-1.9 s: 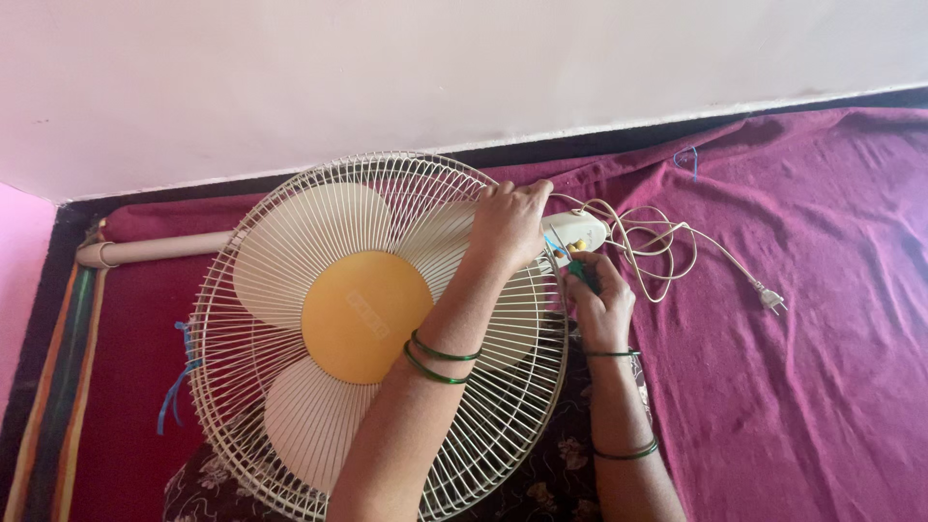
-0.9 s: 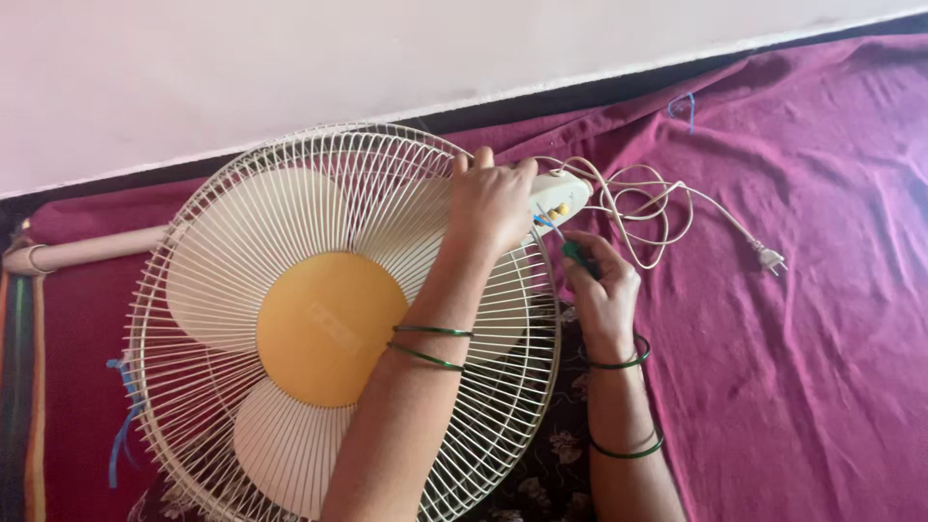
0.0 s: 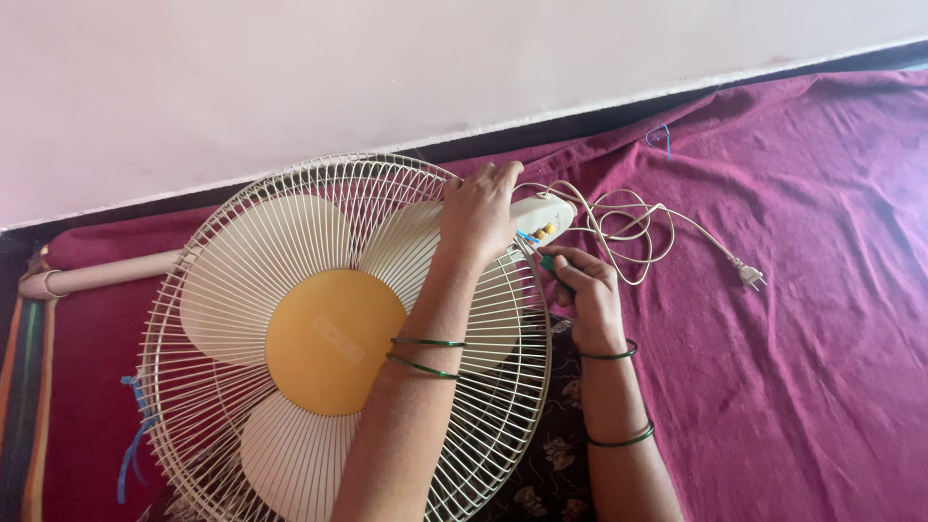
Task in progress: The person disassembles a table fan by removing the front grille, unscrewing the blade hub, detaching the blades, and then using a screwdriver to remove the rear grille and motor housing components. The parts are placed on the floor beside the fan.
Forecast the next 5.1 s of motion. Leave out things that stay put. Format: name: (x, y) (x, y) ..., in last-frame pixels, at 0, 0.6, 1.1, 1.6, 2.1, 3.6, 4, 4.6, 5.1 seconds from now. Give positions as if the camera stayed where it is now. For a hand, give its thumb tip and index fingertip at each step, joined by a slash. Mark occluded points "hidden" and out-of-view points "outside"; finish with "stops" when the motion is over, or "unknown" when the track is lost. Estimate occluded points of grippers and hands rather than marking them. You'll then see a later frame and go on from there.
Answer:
cream table fan: (348, 345) (347, 344) (348, 344) (349, 341) (349, 344) (333, 350) (324, 347) (350, 355) (342, 369)
green-handled screwdriver: (548, 261) (548, 261) (543, 256) (549, 250) (565, 240) (701, 306) (662, 244) (560, 245) (556, 240)
blue plastic tie: (526, 238) (527, 238) (524, 241) (528, 241) (533, 219) (653, 310) (630, 313) (637, 302) (637, 302)
left hand: (504, 212)/(513, 170) (504, 212)/(514, 169) (506, 215)/(516, 171) (506, 215)/(518, 170) (510, 211)/(516, 163) (497, 209)/(517, 135) (535, 189)/(544, 117) (483, 179)/(464, 119) (227, 419)/(139, 381)
right hand: (557, 260)/(543, 249) (556, 261)/(547, 247) (552, 257)/(542, 244) (547, 253)/(542, 241) (576, 240)/(565, 229) (691, 317)/(688, 297) (637, 257)/(641, 205) (534, 259)/(532, 217) (531, 257)/(529, 221)

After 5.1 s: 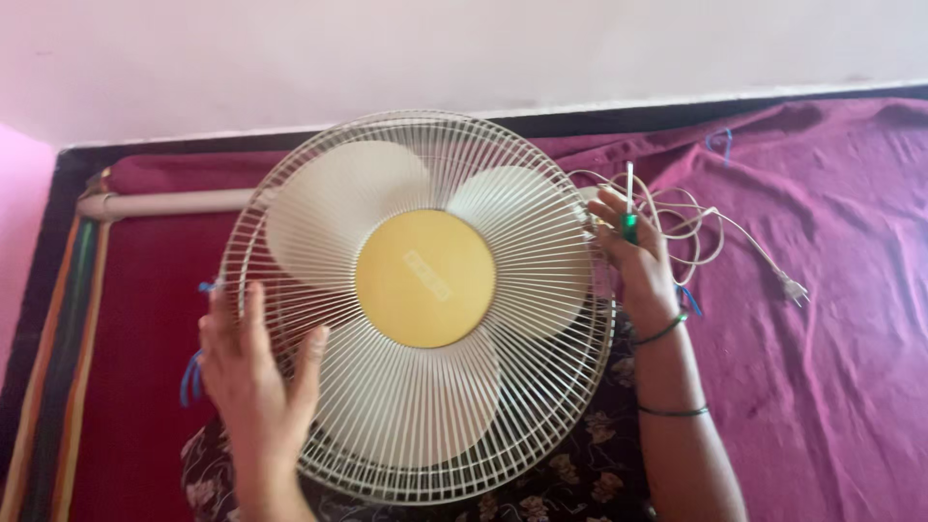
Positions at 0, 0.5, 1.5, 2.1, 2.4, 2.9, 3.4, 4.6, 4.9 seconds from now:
cream table fan: (420, 304) (399, 308) (393, 310) (395, 313) (398, 310) (395, 311) (390, 312) (382, 317) (380, 317)
front wire grille with yellow center: (425, 277) (404, 274) (402, 270) (405, 272) (405, 270) (402, 271) (399, 273) (389, 276) (389, 278)
green-handled screwdriver: (631, 220) (483, 207) (206, 301) (213, 291) (214, 291) (222, 289) (200, 304) (204, 308) (217, 300)
blue plastic tie: (194, 362) (194, 362) (205, 316) (209, 311) (209, 309) (215, 306) (202, 311) (206, 312) (217, 307)
left hand: (322, 327)/(250, 279) (313, 330)/(258, 293) (259, 345)/(183, 305) stops
right hand: (604, 233)/(605, 199) (465, 221)/(454, 179) (207, 307)/(204, 302) (211, 298)/(210, 292) (213, 303)/(205, 293) (218, 292)/(212, 285) (199, 302)/(201, 294) (193, 299)/(203, 295) (209, 294)/(215, 288)

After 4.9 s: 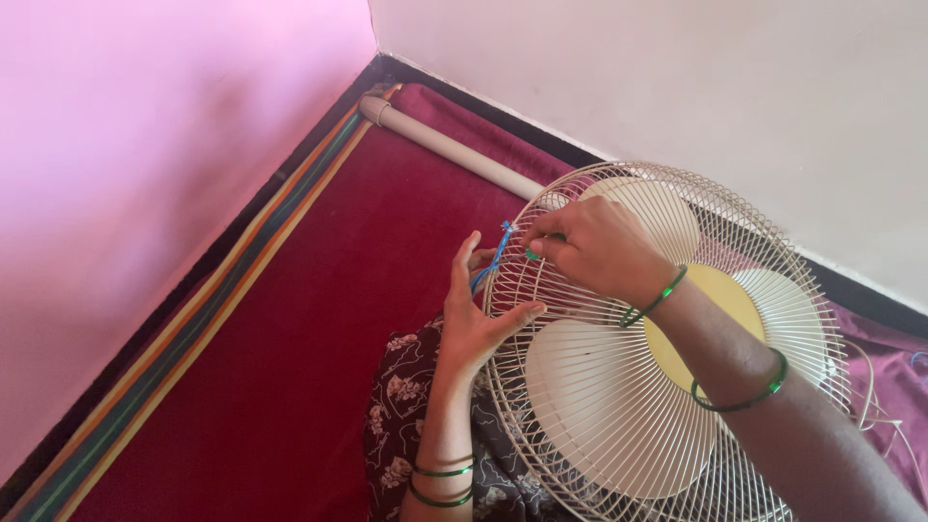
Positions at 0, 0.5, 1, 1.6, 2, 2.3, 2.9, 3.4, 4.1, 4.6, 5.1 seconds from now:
cream table fan: (667, 351) (671, 353) (672, 353) (676, 355) (675, 355) (679, 353) (686, 357) (695, 369) (723, 354) (717, 357) (697, 366)
front wire grille with yellow center: (703, 326) (709, 330) (711, 331) (713, 332) (710, 335) (711, 333) (708, 339) (697, 338) (647, 322) stops
green-handled screwdriver: (532, 254) (532, 254) (527, 259) (536, 239) (544, 230) (548, 226) (599, 211) (831, 242) outside outside hidden
blue plastic tie: (497, 254) (499, 253) (502, 252) (490, 235) (499, 229) (505, 231) (512, 199) (694, 204) (863, 416) (879, 513) (879, 506)
left hand: (544, 310)/(475, 232) (549, 313)/(475, 231) (552, 314)/(471, 229) (549, 311)/(447, 233) (545, 309)/(506, 256) (542, 310)/(510, 252) (542, 308)/(478, 239) (525, 304)/(506, 254) (596, 330)/(570, 305) (600, 327)/(565, 308) (593, 324)/(564, 282)
right hand: (537, 247)/(530, 243) (533, 242)/(529, 243) (540, 262)/(530, 255) (537, 242)/(536, 235) (539, 232)/(541, 226) (537, 228)/(539, 220) (581, 217)/(585, 201) (774, 260)/(770, 234) (922, 505)/outside outside (867, 493)/(882, 473)

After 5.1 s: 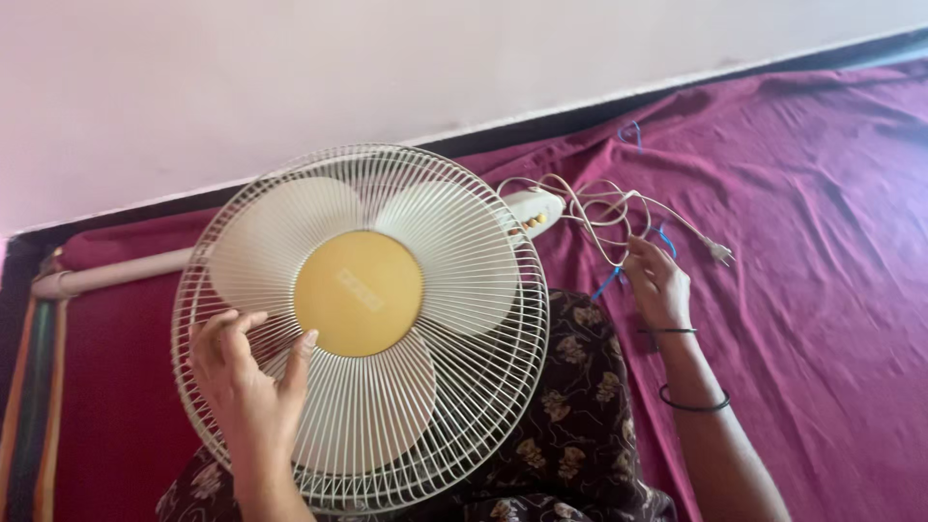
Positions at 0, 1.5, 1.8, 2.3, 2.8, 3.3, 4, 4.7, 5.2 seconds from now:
cream table fan: (360, 322) (316, 327) (316, 327) (316, 327) (316, 327) (316, 327) (324, 324) (356, 324) (358, 326)
front wire grille with yellow center: (358, 293) (266, 270) (146, 290) outside outside outside outside stops
left hand: (312, 337)/(258, 325) (105, 390)/(136, 362) outside/(4, 445) outside outside outside (234, 284)/(206, 251) (331, 334)/(318, 292) (374, 328)/(331, 274)
right hand: (629, 265)/(631, 242) (376, 120)/(329, 104) (101, 84)/(94, 81) outside outside outside (262, 299)/(239, 250) (350, 295)/(363, 271) (367, 294)/(358, 285)

